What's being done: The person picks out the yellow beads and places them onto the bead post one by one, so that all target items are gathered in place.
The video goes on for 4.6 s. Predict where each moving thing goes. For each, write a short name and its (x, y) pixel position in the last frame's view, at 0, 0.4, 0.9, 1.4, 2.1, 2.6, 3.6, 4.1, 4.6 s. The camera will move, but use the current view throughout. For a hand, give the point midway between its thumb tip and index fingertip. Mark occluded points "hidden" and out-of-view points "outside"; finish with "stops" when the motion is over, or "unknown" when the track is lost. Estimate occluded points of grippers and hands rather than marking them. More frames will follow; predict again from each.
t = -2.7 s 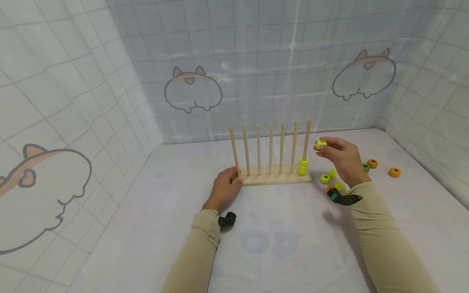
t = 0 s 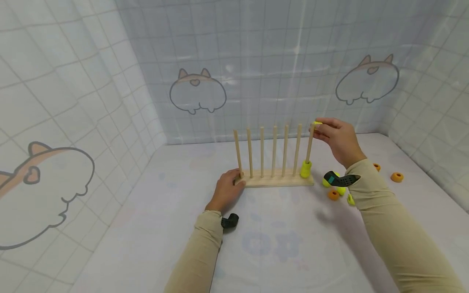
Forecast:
right hand: (310, 123) (311, 118) (311, 113) (307, 112) (305, 113) stops

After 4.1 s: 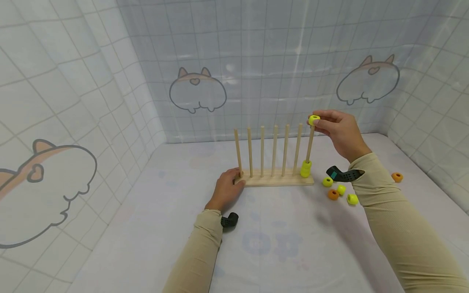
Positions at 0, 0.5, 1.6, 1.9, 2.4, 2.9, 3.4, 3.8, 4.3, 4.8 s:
yellow bead: (314, 120) (313, 120) (313, 121) (312, 131) (308, 160) stops
right hand: (307, 117) (307, 117) (307, 119) (307, 120) (312, 123) (326, 139) (332, 153) (342, 165) (350, 175) (346, 185)

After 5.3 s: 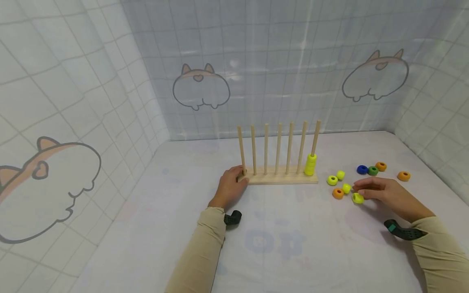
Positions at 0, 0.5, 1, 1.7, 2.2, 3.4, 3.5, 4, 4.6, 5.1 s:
yellow bead: (358, 199) (358, 199) (357, 198) (357, 198) (357, 196) (360, 188) (360, 187) (361, 185) stops
right hand: (352, 190) (351, 193) (349, 195) (350, 196) (350, 193) (357, 184) (357, 184) (356, 185) (353, 183) (356, 180)

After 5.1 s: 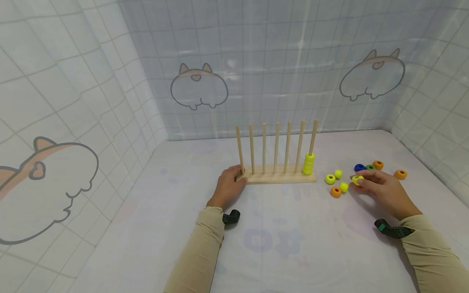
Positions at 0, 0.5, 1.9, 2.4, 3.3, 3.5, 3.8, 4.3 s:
yellow bead: (358, 180) (357, 178) (334, 159) (331, 157) (326, 149) (325, 148) (324, 148) (322, 145)
right hand: (353, 179) (352, 177) (329, 158) (326, 155) (319, 147) (319, 147) (317, 146) (317, 143)

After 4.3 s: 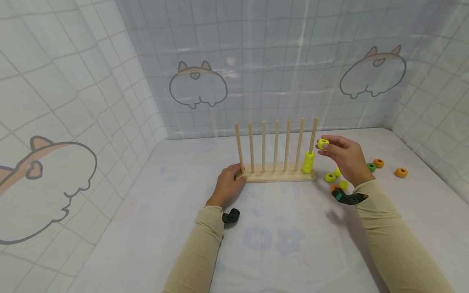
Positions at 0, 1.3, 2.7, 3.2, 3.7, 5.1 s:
yellow bead: (322, 143) (326, 130) (324, 122) (324, 118) (323, 116) (319, 113)
right hand: (317, 141) (320, 128) (319, 118) (319, 115) (319, 112) (314, 110)

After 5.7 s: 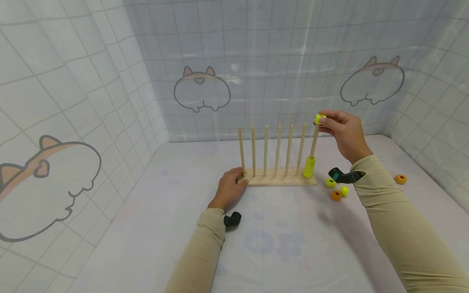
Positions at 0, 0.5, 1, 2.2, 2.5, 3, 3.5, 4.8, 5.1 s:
yellow bead: (320, 120) (319, 119) (319, 119) (318, 120) (318, 121) (318, 122) (312, 155) stops
right hand: (314, 117) (314, 116) (313, 117) (312, 118) (312, 118) (313, 118) (314, 118) (332, 156) (339, 161)

